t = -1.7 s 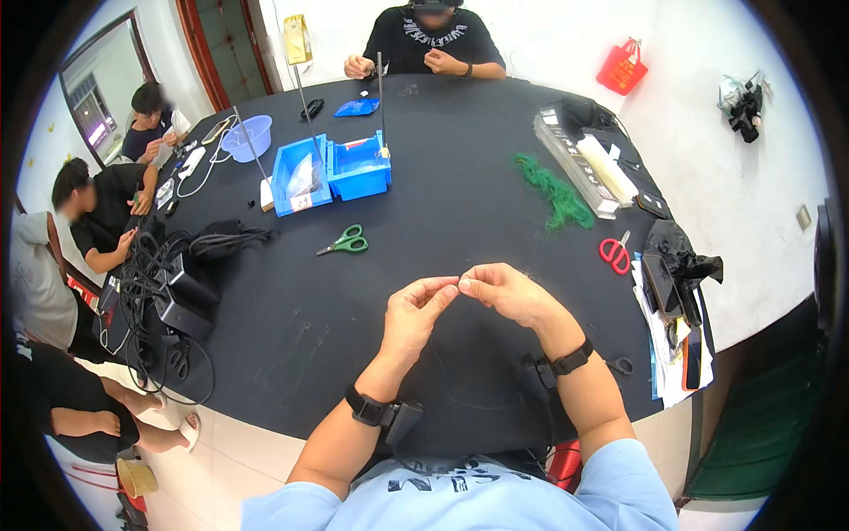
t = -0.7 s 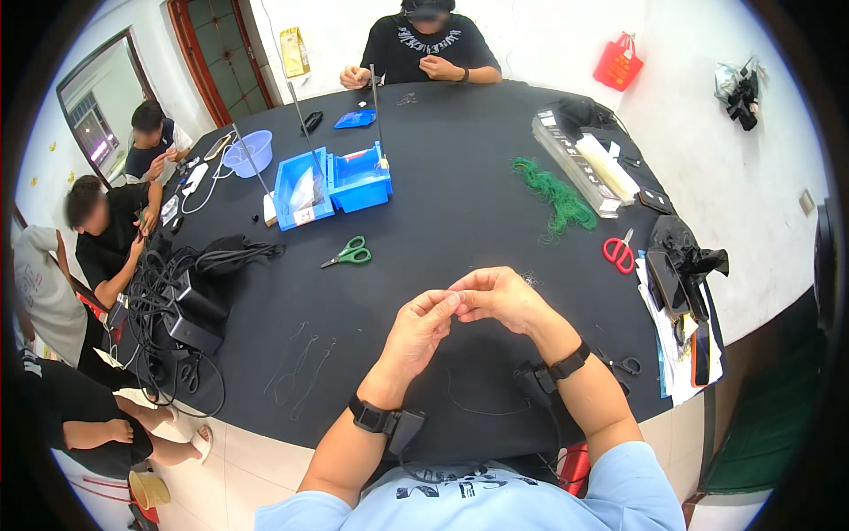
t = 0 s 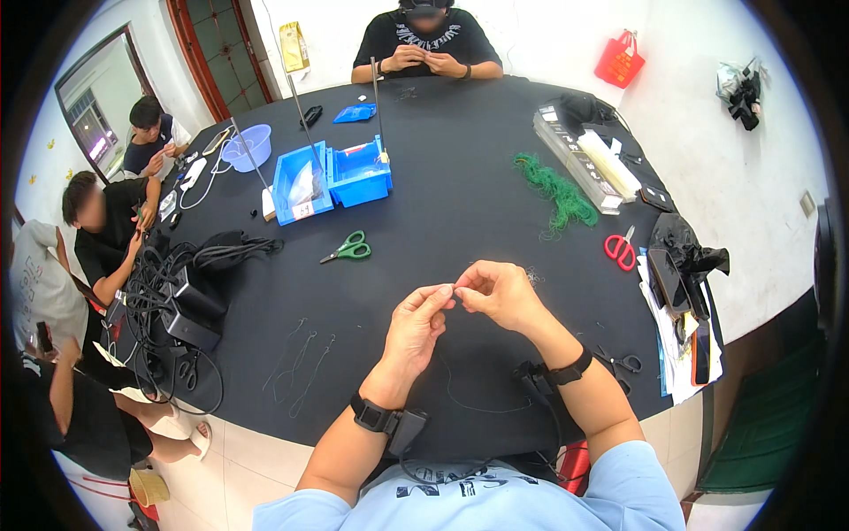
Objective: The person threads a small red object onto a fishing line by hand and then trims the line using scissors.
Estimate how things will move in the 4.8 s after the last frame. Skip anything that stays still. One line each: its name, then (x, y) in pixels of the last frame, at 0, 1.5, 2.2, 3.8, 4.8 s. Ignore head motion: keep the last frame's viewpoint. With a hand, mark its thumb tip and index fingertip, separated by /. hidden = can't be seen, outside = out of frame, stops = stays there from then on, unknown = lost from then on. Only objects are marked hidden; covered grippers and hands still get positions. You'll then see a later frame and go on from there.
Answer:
thin green fishing line with hook: (448, 377) (448, 378) (449, 376) (451, 377) (467, 364)
left hand: (445, 290)/(447, 287) (458, 298)/(461, 298) (448, 292)/(447, 298) (449, 290)/(451, 292) (437, 283)/(440, 282)
right hand: (460, 290)/(460, 288) (469, 284)/(465, 286) (467, 304)/(461, 284) (464, 279)/(466, 282) (450, 281)/(419, 324)

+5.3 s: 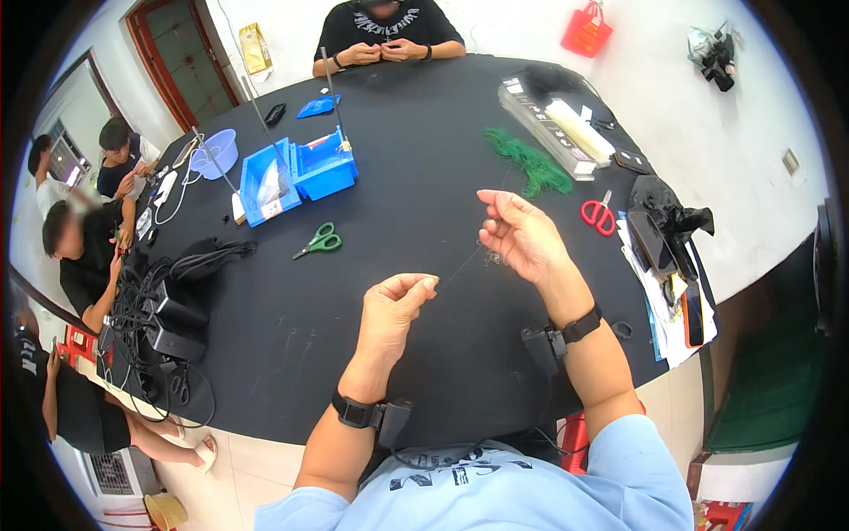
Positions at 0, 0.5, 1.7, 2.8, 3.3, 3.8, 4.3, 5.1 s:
thin green fishing line with hook: (467, 260) (463, 288) (461, 323) (462, 328) (454, 326) (449, 318) (450, 319) (444, 297)
left hand: (431, 280)/(433, 279) (429, 282)/(431, 283) (453, 298)/(452, 296) (457, 309)/(455, 309) (449, 297)/(451, 299) (442, 289)/(443, 289) stops
right hand: (502, 192)/(481, 198) (484, 216)/(476, 220) (470, 298)/(472, 293) (473, 309)/(475, 304) (462, 313)/(463, 300) (454, 293)/(457, 289) (456, 289)/(458, 284) (444, 307)/(443, 308)

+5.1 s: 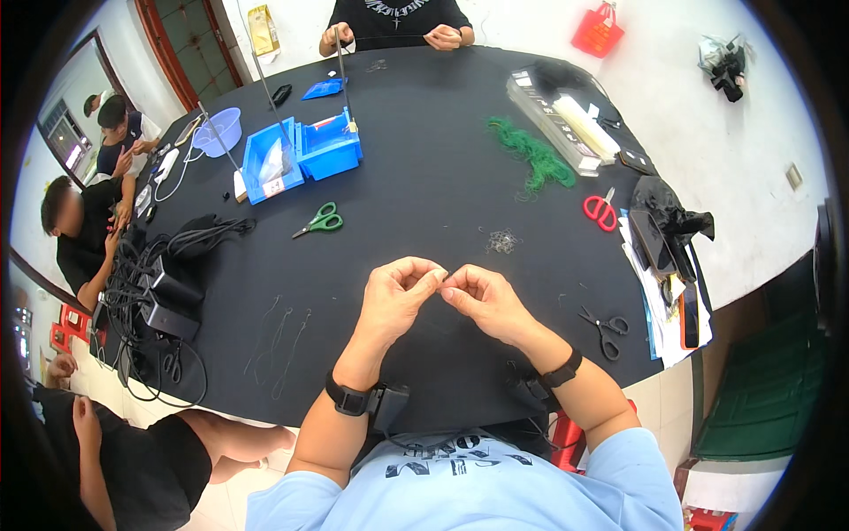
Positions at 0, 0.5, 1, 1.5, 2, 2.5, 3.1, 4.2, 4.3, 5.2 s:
thin green fishing line with hook: (444, 281) (441, 284) (440, 287) (452, 286) (467, 299) (455, 307) (468, 294) (449, 288) stops
left hand: (440, 272)/(442, 272) (436, 272)/(436, 273) (436, 271)/(436, 273) (444, 285)/(442, 285) (460, 296)/(458, 296) (449, 275)/(446, 276) (461, 292)/(458, 290) (442, 276)/(440, 276) stops
right hand: (444, 291)/(443, 293) (449, 293)/(452, 292) (448, 296)/(453, 292) (463, 286)/(466, 282) (472, 280)/(475, 275) (457, 285)/(460, 290) (473, 276)/(479, 276) (454, 296)/(458, 294) (457, 294)/(461, 291) (457, 302)/(460, 300)

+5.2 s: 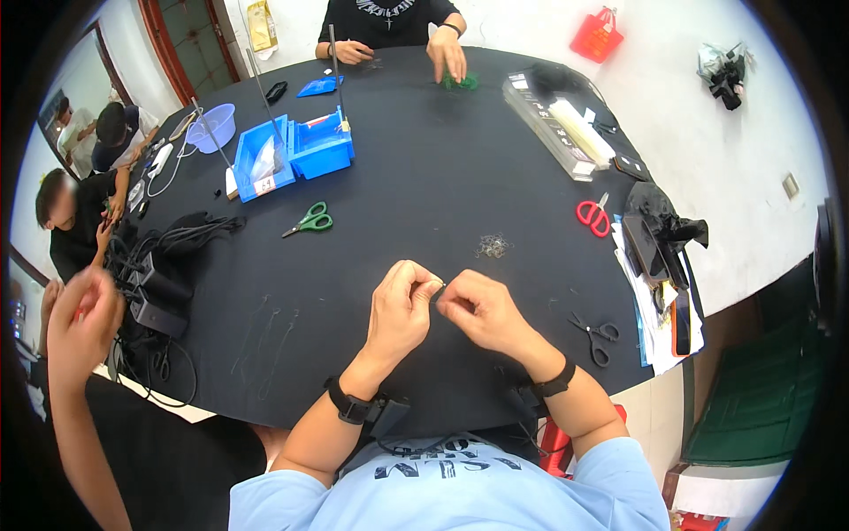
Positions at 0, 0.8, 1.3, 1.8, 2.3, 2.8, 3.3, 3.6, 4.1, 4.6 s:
thin green fishing line with hook: (442, 289) (461, 296) (447, 294) (441, 286) (440, 285) (437, 288) (454, 291) (458, 296) (456, 311) (442, 313)
left hand: (432, 282)/(429, 282) (447, 294)/(444, 294) (438, 281)/(434, 286) (435, 274)/(438, 276) (426, 272)/(431, 279) (435, 274)/(437, 274) (445, 287)/(443, 286) (451, 294)/(450, 294) (443, 286)/(442, 288) (434, 276)/(436, 278)
right hand: (446, 305)/(449, 304) (465, 279)/(469, 278) (450, 291)/(454, 289) (446, 297)/(452, 296) (447, 288)/(450, 290) (443, 302)/(448, 300) (464, 284)/(468, 283) (462, 279)/(467, 278) (460, 276)/(460, 282) (453, 303)/(456, 302)

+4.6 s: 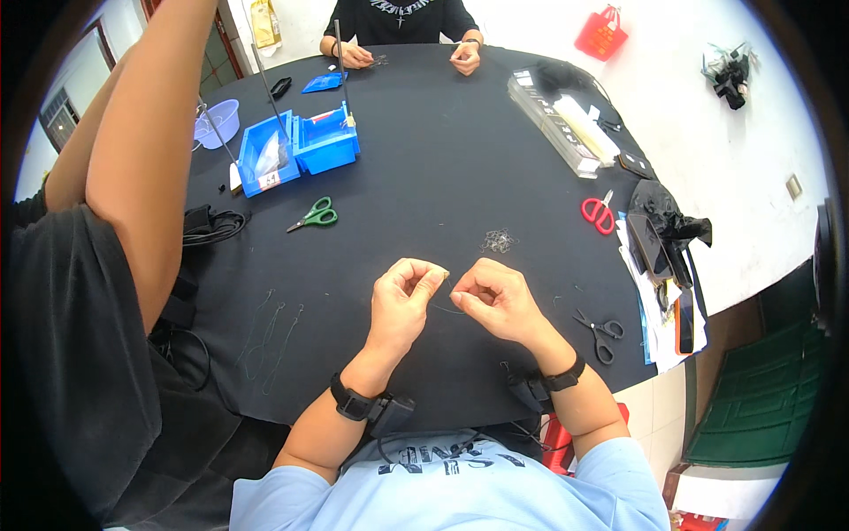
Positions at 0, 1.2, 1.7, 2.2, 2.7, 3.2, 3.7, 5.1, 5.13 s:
thin green fishing line with hook: (447, 308) (447, 281) (456, 306) (455, 320) (445, 289) (445, 276) (453, 274) (513, 241) (516, 240)
right hand: (457, 297)/(461, 297) (441, 296)/(446, 300) (459, 286)/(460, 285) (462, 275)/(459, 282) (449, 288)/(444, 298) (448, 281)/(453, 270) (461, 277)/(467, 271) (572, 215)/(576, 218) (578, 213)/(581, 217)

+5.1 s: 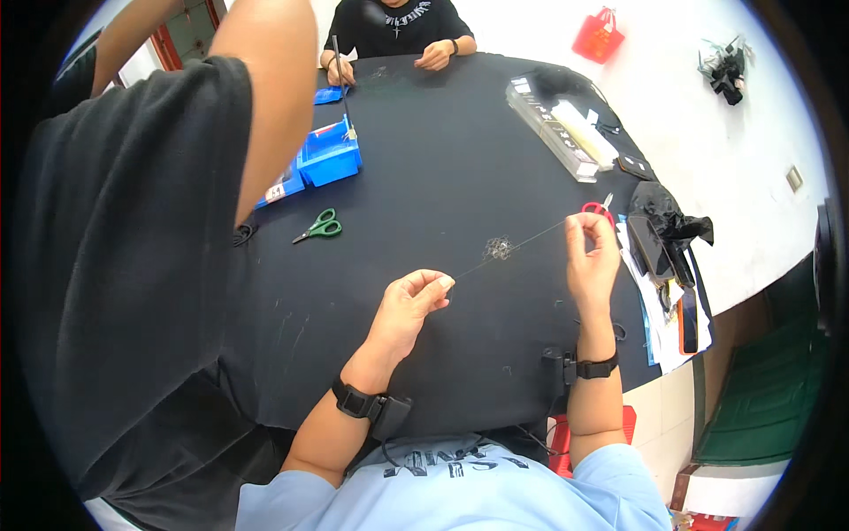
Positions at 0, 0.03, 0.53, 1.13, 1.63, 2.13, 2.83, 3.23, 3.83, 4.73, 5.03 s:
thin green fishing line with hook: (512, 248) (514, 247) (546, 250) (536, 247) (514, 245) (494, 266) (466, 303) (469, 297) (308, 309) (260, 325) (257, 325)
left hand: (447, 279)/(450, 280) (447, 279)/(450, 281) (447, 281)/(450, 284) (431, 270)/(436, 270) (401, 253)/(412, 249) (379, 250)/(392, 247) (450, 288)/(460, 280) (458, 281)/(464, 288) (274, 329)/(281, 321) (247, 349)/(246, 348) (243, 357)/(239, 356)
right hand: (569, 220)/(573, 223) (575, 219)/(579, 222) (641, 214)/(639, 217) (639, 216)/(638, 221) (596, 241)/(599, 245) (579, 259)/(581, 262) (474, 297)/(479, 289) (472, 292)/(481, 284) (336, 277)/(346, 272) (272, 296)/(280, 281) (272, 302)/(281, 275)

